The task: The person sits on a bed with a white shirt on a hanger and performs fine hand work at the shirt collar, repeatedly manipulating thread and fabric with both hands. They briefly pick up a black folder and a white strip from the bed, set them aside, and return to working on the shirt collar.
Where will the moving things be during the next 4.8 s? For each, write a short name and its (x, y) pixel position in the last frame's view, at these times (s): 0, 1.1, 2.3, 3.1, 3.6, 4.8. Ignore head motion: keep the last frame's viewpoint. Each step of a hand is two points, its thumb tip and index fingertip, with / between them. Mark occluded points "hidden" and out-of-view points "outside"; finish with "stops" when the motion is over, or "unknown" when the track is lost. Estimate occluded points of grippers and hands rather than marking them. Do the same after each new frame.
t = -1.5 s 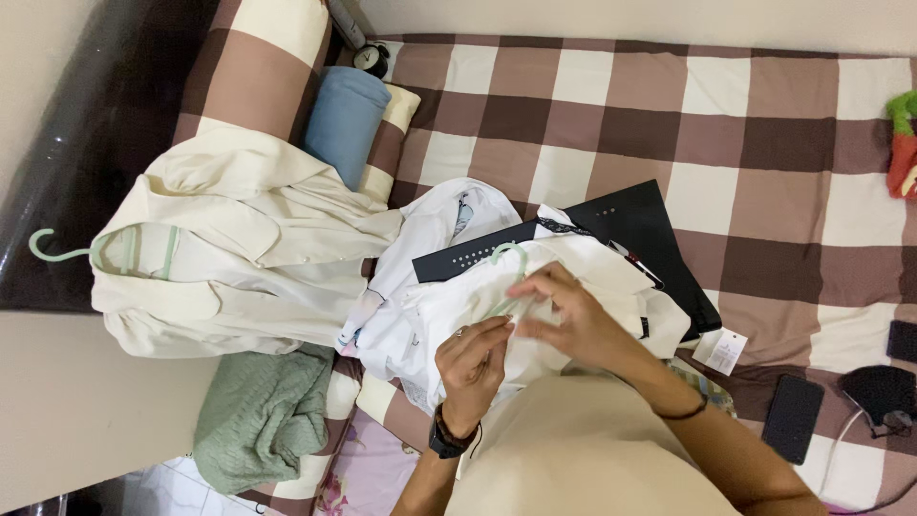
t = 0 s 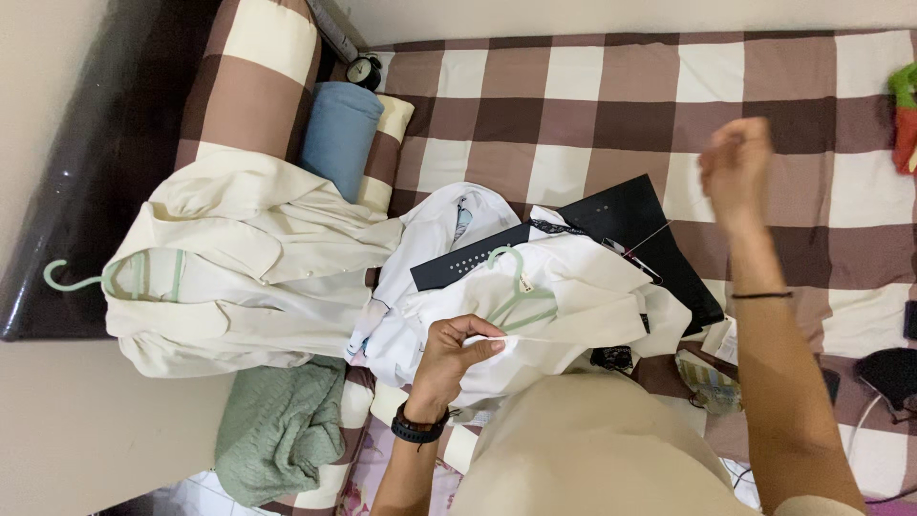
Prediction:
white shirt with black lace trim: (545, 315) (541, 307) (535, 312) (531, 309) (523, 310) (522, 310)
sewing needle with white thread: (705, 179) (512, 316) (507, 334) (553, 280) (622, 272) (485, 334)
left hand: (503, 346)/(500, 337) (496, 331)/(472, 290) (502, 344)/(476, 304) (491, 326)/(473, 307) (492, 326)/(473, 308) (474, 332)/(455, 311)
right hand: (703, 128)/(702, 131) (518, 314)/(519, 316) (509, 337)/(505, 327) (561, 280)/(564, 273) (640, 287)/(624, 261) (498, 338)/(495, 336)

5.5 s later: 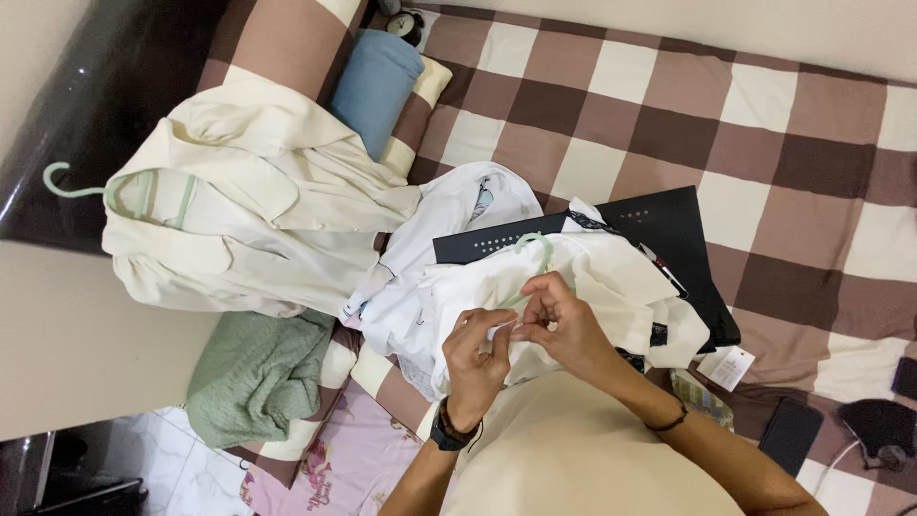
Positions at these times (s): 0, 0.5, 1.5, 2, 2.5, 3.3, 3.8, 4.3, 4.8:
white shirt with black lace trim: (559, 304) (542, 303) (540, 314) (552, 310) stops
sewing needle with white thread: (512, 331) (515, 321) (747, 208) (533, 306) (524, 320) (524, 327) (522, 310) (508, 322) (802, 284)
left hand: (506, 326)/(510, 313) (512, 331)/(517, 322) (502, 347)/(502, 345) (508, 338)/(507, 325) (507, 339)/(507, 321) (513, 346)/(492, 286) (511, 334)/(490, 293) (511, 319)/(487, 289) (492, 313)/(467, 292)
right hand: (512, 330)/(521, 297) (524, 324)/(523, 324) (786, 143)/(784, 171) (539, 307)/(539, 305) (532, 320)/(528, 321) (531, 330)/(531, 332) (531, 314)/(531, 308) (519, 319)/(517, 323) (805, 279)/(804, 270)

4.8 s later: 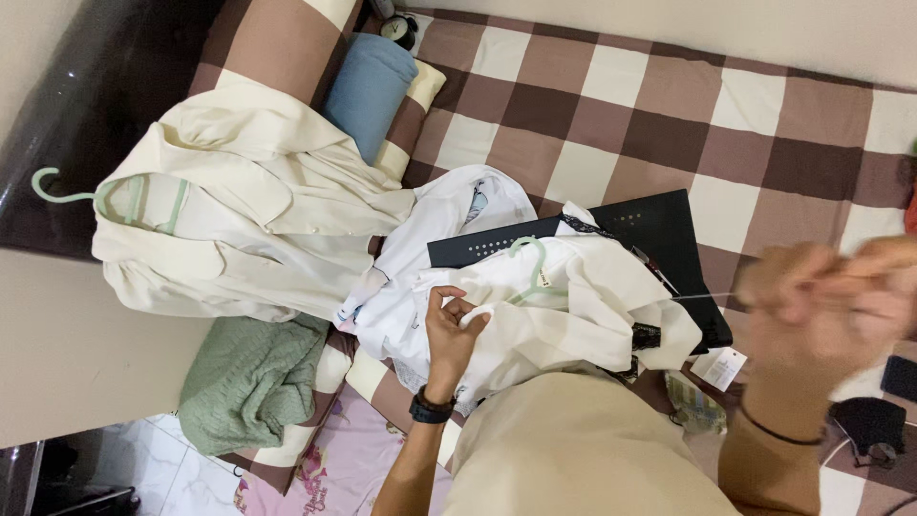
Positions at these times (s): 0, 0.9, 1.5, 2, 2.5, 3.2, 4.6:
sewing needle with white thread: (802, 287) (513, 319) (509, 319) (497, 324) (503, 332) (513, 332) (692, 227)
left hand: (493, 317)/(467, 296) (492, 317)/(476, 296) (489, 317)/(473, 296) (482, 316)/(467, 302) (500, 328)/(499, 316) (514, 362)/(527, 357) (541, 307)/(542, 307)
right hand: (805, 281)/(804, 273) (520, 320)/(522, 320) (522, 326)/(521, 324) (507, 328)/(509, 324) (502, 337)/(507, 291) (517, 337)/(512, 333) (729, 169)/(695, 176)

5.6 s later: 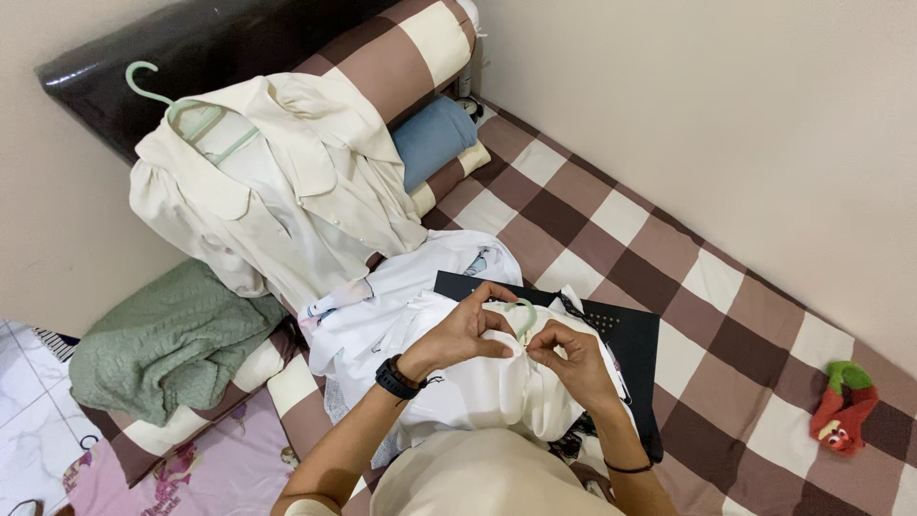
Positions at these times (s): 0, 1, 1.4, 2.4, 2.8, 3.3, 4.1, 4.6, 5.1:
white shirt with black lace trim: (502, 373) (499, 360) (497, 366) (501, 361) (498, 361) (494, 362) (504, 355) (521, 356) (523, 358)
sewing needle with white thread: (524, 350) (524, 343) (525, 351) (532, 347) (530, 343) (524, 350) (530, 351) (521, 367) (520, 370)
left hand: (511, 357)/(517, 304) (515, 356)/(523, 281) (514, 361)/(523, 287) (522, 352)/(522, 286) (519, 346)/(515, 291) (513, 354)/(513, 288) (482, 379)/(487, 366) (482, 402)/(483, 385) (498, 373)/(501, 350)
right hand: (529, 354)/(530, 353) (528, 354)/(531, 352) (526, 358)/(530, 357) (537, 347)/(534, 345) (536, 346)/(534, 341) (527, 355)/(527, 353) (552, 357)/(537, 344) (554, 380)/(530, 364) (549, 377)/(534, 367)

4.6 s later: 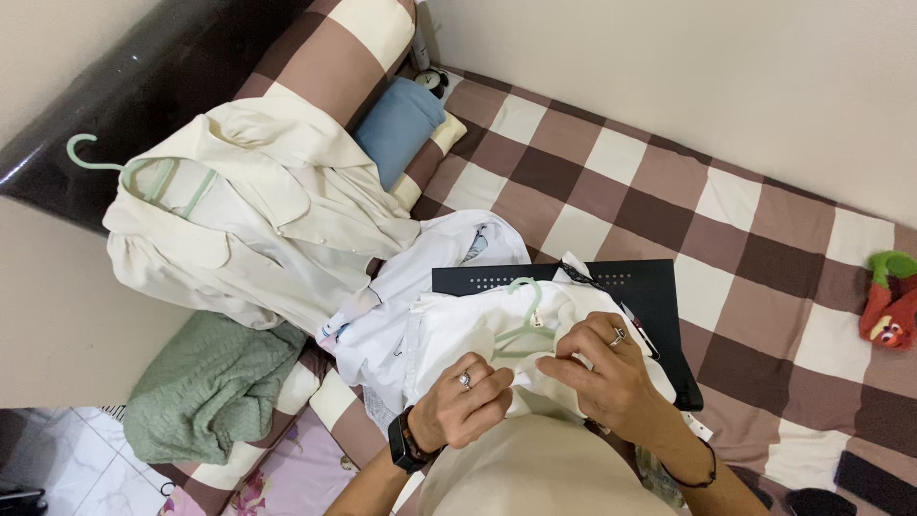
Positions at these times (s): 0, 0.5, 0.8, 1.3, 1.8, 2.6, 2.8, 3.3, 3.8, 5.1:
sewing needle with white thread: (536, 364) (537, 364) (536, 365) (538, 357) (536, 325) (604, 333) (684, 337) (611, 355) (522, 340) (502, 334)
left hand: (503, 408)/(500, 392) (514, 372)/(511, 350) (523, 374)/(511, 304) (528, 368)/(508, 296) (528, 353)/(503, 308) (511, 344)/(491, 315) (508, 345)/(488, 318) (503, 335)/(484, 318) (505, 335)/(487, 315) (491, 336)/(496, 327)
right hand: (575, 368)/(544, 360) (570, 364)/(550, 358) (540, 365)/(545, 368) (543, 362)/(549, 365) (549, 340)/(545, 335) (630, 330)/(634, 327) (715, 330)/(714, 327) (629, 342)/(615, 335) (531, 348)/(531, 342) (511, 336)/(511, 334)

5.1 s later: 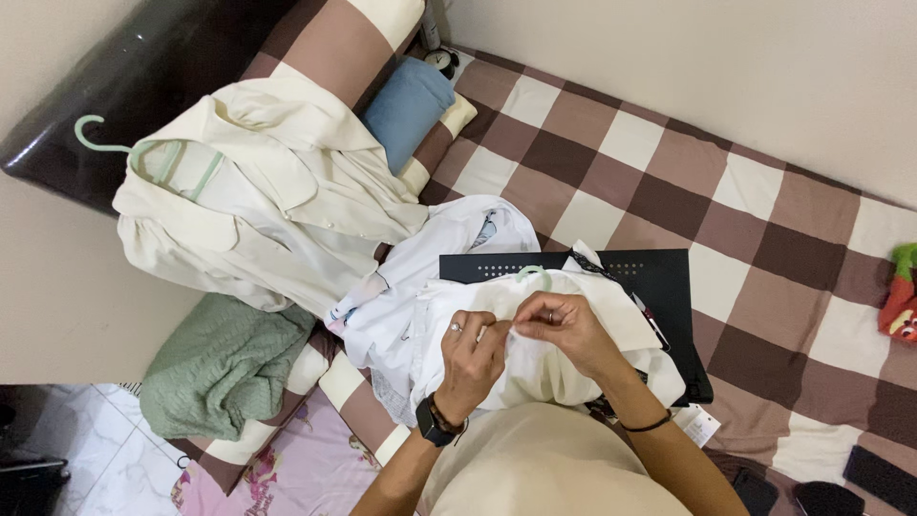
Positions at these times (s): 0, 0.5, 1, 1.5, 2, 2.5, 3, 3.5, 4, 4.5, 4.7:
sewing needle with white thread: (512, 325) (512, 313) (577, 296) (819, 345) (538, 327) (530, 309) (534, 319) (552, 318) (531, 331) (530, 335) (527, 339)
left hand: (499, 327)/(505, 319) (504, 324)/(505, 328) (496, 311)/(498, 322) (489, 302)/(491, 309) (503, 305)/(505, 306) (519, 322)/(495, 299) (529, 331)/(525, 317) (517, 313)/(517, 308) (519, 318)/(507, 307) (517, 324)/(502, 314) (516, 325)/(501, 313)
right hand: (520, 327)/(520, 326) (519, 311)/(521, 312) (583, 289)/(590, 289) (904, 318)/(865, 366) (548, 334)/(551, 332) (537, 308)/(543, 309) (563, 319)/(570, 330) (554, 319)/(555, 323) (536, 339)/(536, 346) stops

